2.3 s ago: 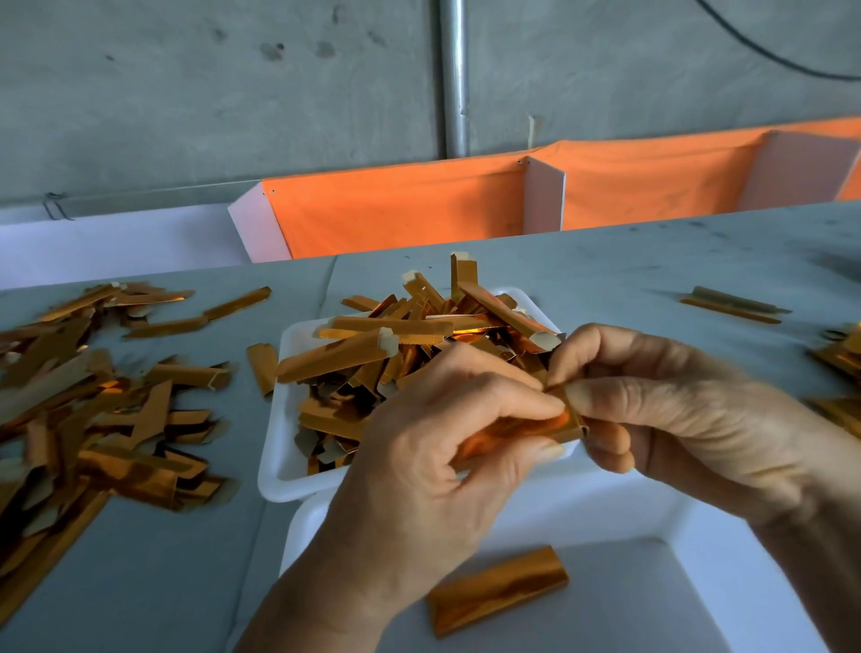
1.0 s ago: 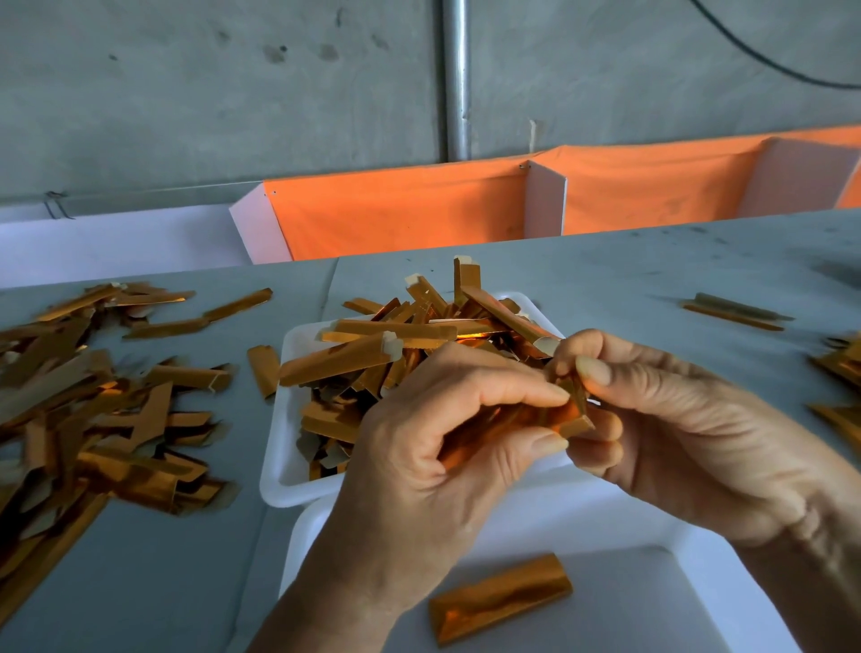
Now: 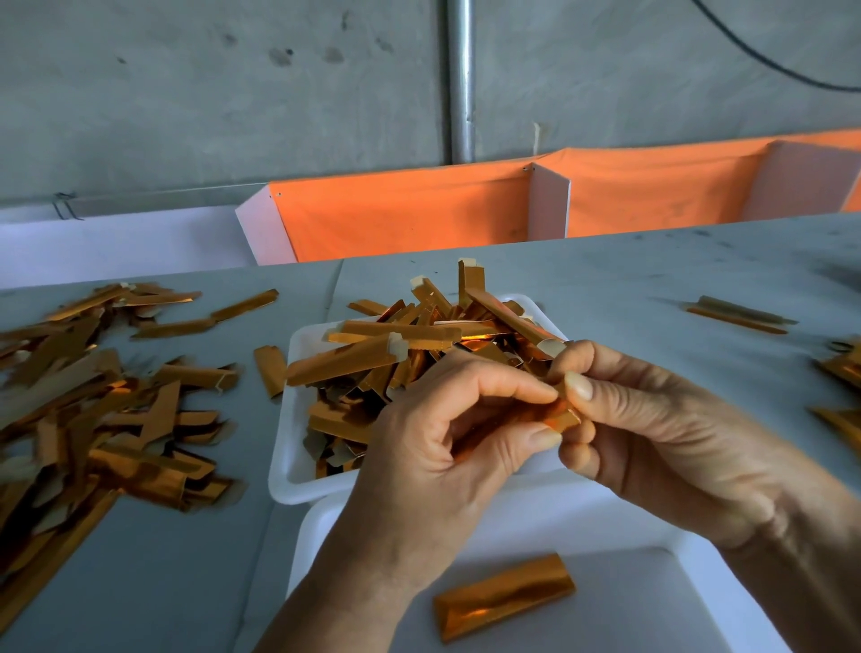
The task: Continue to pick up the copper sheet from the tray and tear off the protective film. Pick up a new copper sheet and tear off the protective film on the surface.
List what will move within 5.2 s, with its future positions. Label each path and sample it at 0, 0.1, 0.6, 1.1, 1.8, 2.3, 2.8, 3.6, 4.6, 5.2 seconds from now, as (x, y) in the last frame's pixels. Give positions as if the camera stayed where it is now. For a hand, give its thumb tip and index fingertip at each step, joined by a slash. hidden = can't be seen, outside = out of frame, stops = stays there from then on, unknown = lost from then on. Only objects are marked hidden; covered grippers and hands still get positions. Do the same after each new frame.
folded copper sheet: (518, 420) (521, 422) (636, 560) stops
copper sheet with perforated line: hidden hidden hidden (442, 382) (475, 316) (497, 355) (513, 375) (520, 386) (538, 371) (513, 393)
left hand: (555, 429)/(557, 390) (563, 435)/(558, 396) (505, 398)/(493, 393) (421, 376)/(432, 347) (443, 347)/(404, 293) (486, 381)/(482, 316) (507, 385)/(507, 319) (504, 374)/(507, 343) (546, 401)/(509, 337) (472, 367)/(477, 354)
right hand: (591, 399)/(566, 394) (593, 396)/(574, 399) (540, 428)/(528, 429) (455, 388)/(429, 370) (494, 291)/(486, 303) (534, 319)/(555, 298) (532, 339)/(526, 364) (534, 339)/(521, 368) (545, 328)/(534, 355) (560, 349)/(552, 339)

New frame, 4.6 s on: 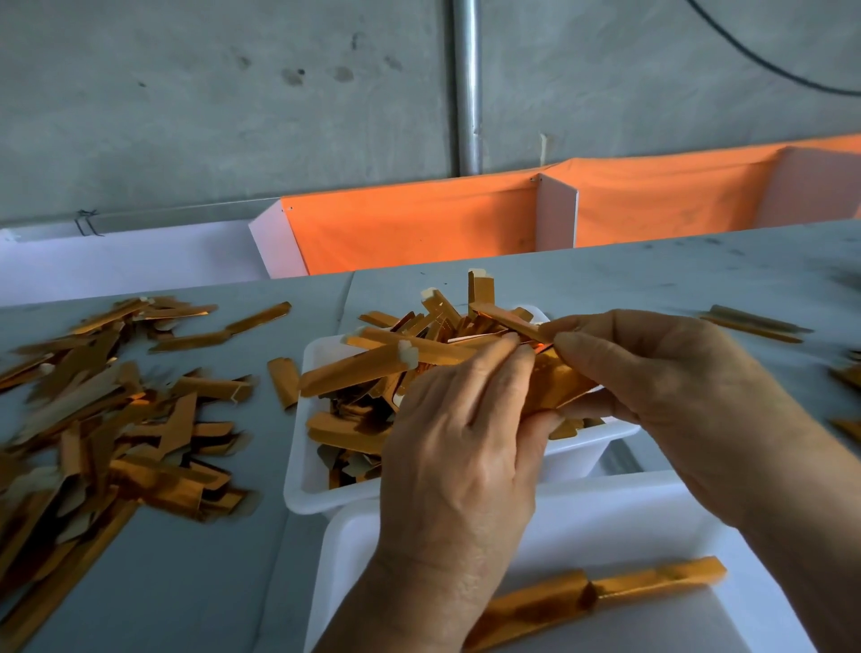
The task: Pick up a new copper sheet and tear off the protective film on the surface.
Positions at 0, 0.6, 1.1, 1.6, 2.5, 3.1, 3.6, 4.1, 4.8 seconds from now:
copper sheet with perforated line: (549, 384) (524, 405) (500, 411) (478, 376) (517, 394) (517, 394) (517, 394) hidden hidden
copper sheet with white tab: hidden hidden hidden (419, 366) (503, 333) (538, 343) (548, 399) (539, 377) (529, 381)
left hand: (557, 413)/(520, 350) (484, 379)/(489, 366) (412, 425)/(428, 389) (416, 370)/(417, 367) (491, 357)/(501, 329) (564, 387)/(531, 297) (541, 396)/(559, 348) (552, 406)/(529, 326) (549, 397)/(552, 322)
right hand: (555, 341)/(545, 368) (570, 361)/(562, 352) (564, 386)/(561, 378) (528, 385)/(512, 351) (543, 342)/(515, 322) (568, 340)/(548, 306) (596, 334)/(565, 348) (594, 360)/(572, 356) (582, 358)/(558, 354)

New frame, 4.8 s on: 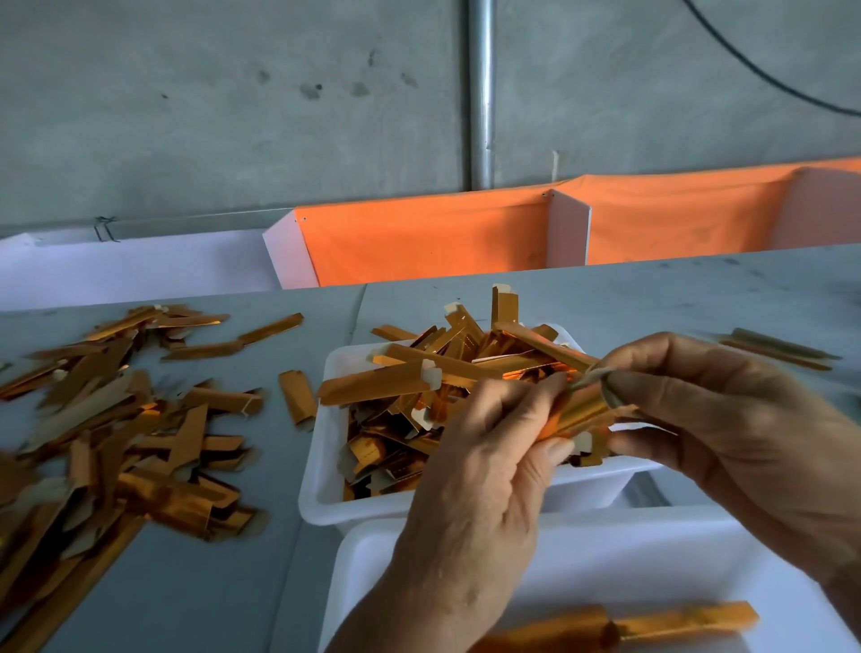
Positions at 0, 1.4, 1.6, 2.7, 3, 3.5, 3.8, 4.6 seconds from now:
copper sheet with white tab: (565, 415) (538, 434) (539, 429) (544, 420) (546, 426) (525, 432) (528, 436) (525, 442)
left hand: (589, 434)/(589, 352) (552, 465)/(555, 380) (546, 451)/(551, 379) (522, 438)/(539, 365) (533, 439)/(545, 363) (537, 442)/(543, 403) (531, 444)/(539, 407) (534, 450)/(545, 415)
right hand: (626, 394)/(596, 387) (573, 401)/(562, 410) (569, 417)/(571, 396) (598, 402)/(567, 393) (583, 461)/(574, 412) (591, 425)/(581, 402) (590, 429)/(570, 411) (593, 419)/(575, 404)

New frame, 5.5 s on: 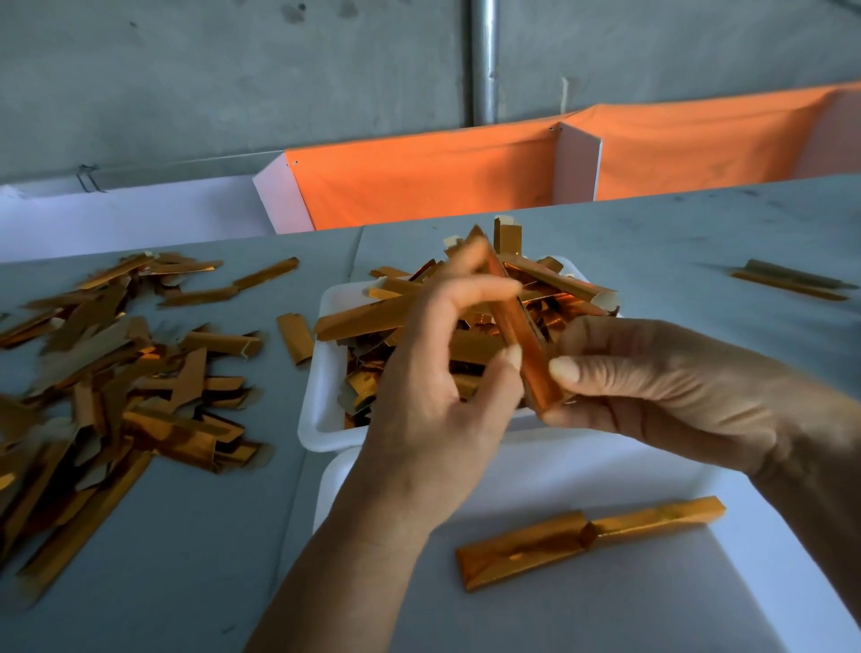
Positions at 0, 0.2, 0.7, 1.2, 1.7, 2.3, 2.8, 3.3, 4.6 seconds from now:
copper sheet with white tab: (518, 330) (498, 350) (515, 382) (531, 370) (512, 363) (520, 363) (512, 364) (514, 362) (532, 371)
left hand: (530, 362)/(534, 296) (512, 331)/(479, 310) (501, 350)/(538, 320) (575, 380)/(557, 349) (541, 370)/(537, 321) (551, 377)/(565, 330) (539, 370)/(545, 311) (538, 365)/(539, 306) (558, 384)/(557, 317)
right hand: (546, 349)/(514, 354) (522, 360)/(509, 373) (554, 299)/(537, 317) (587, 333)/(562, 340) (575, 346)/(552, 326) (585, 328)/(566, 323) (589, 335)/(579, 323) (610, 343)/(575, 324) (582, 359)/(570, 336)

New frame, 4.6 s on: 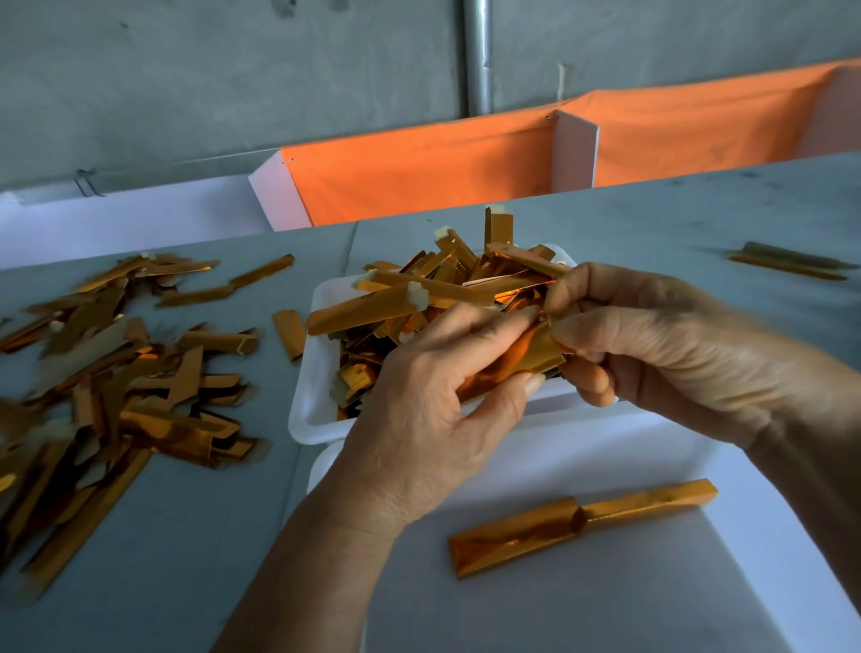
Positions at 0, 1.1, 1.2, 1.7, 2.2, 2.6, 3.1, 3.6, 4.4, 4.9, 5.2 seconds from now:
copper sheet with white tab: (514, 357) (538, 349) (537, 350) (530, 350) (534, 351) (536, 352) (528, 351) (529, 340) (522, 344) (511, 351) (503, 435)
left hand: (539, 369)/(539, 302) (547, 363)/(546, 290) (544, 360)/(544, 288) (534, 365)/(528, 291) (531, 369)/(533, 294) (537, 362)/(548, 285) (536, 353)/(550, 291) (529, 344)/(551, 322) (528, 346)/(539, 288) (527, 357)/(539, 305) (527, 319)/(526, 337)
right hand: (562, 342)/(550, 320) (575, 317)/(556, 313) (563, 324)/(554, 312) (552, 352)/(543, 323) (551, 349)/(550, 328) (545, 358)/(551, 330) (551, 344)/(546, 325) (550, 319)/(530, 314) (545, 337)/(551, 323) (536, 331)/(534, 317) (524, 347)/(514, 329)

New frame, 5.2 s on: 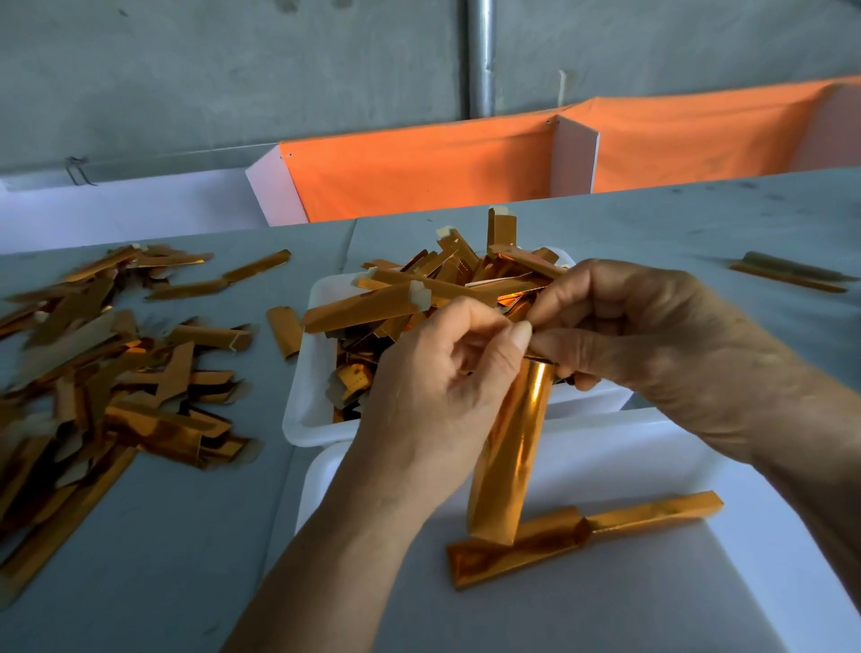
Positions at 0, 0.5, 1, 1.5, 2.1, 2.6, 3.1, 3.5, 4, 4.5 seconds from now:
copper sheet with white tab: (511, 444) (516, 439) (509, 422) (523, 346) (514, 350) (512, 344) (506, 352) (516, 361) (524, 357) (512, 347)
left hand: (539, 323)/(536, 342) (518, 329)/(522, 346) (566, 332)/(509, 295) (570, 361)/(556, 278) (569, 379)/(556, 300) (579, 377)/(556, 296) (579, 386)/(533, 327) (571, 388)/(535, 338) (547, 379)/(518, 340) (534, 358)/(502, 339)
right hand: (536, 353)/(524, 333) (526, 359)/(529, 365) (531, 323)/(534, 336) (593, 311)/(545, 294) (591, 338)/(559, 307) (615, 345)/(564, 310) (572, 346)/(558, 323) (571, 372)/(563, 342) (568, 371)/(546, 337) (540, 351)/(544, 328)

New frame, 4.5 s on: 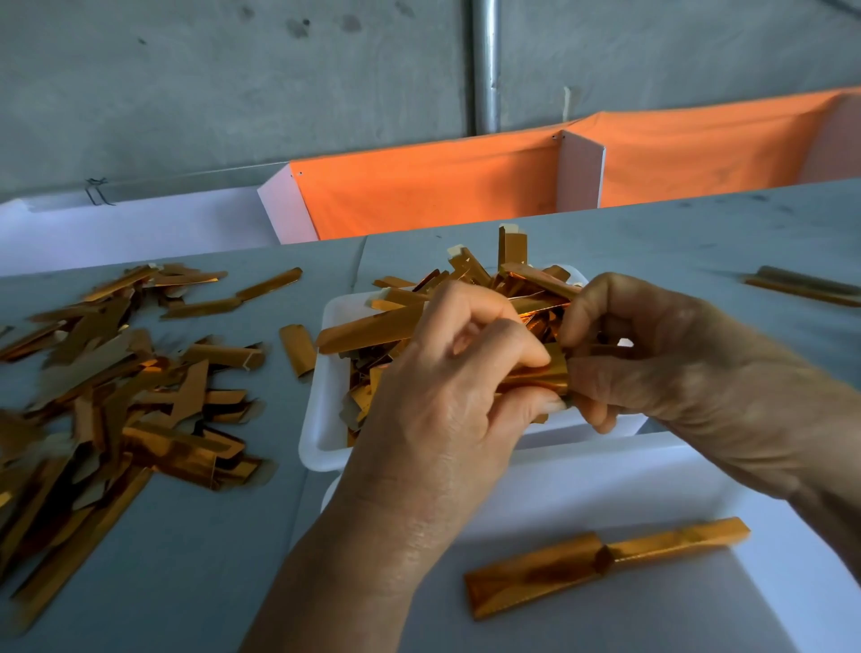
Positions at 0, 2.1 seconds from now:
copper sheet with white tab: (531, 373) (525, 394)
left hand: (554, 383)/(521, 365) (580, 404)/(549, 379)
right hand: (559, 376)/(564, 353) (590, 421)/(569, 402)

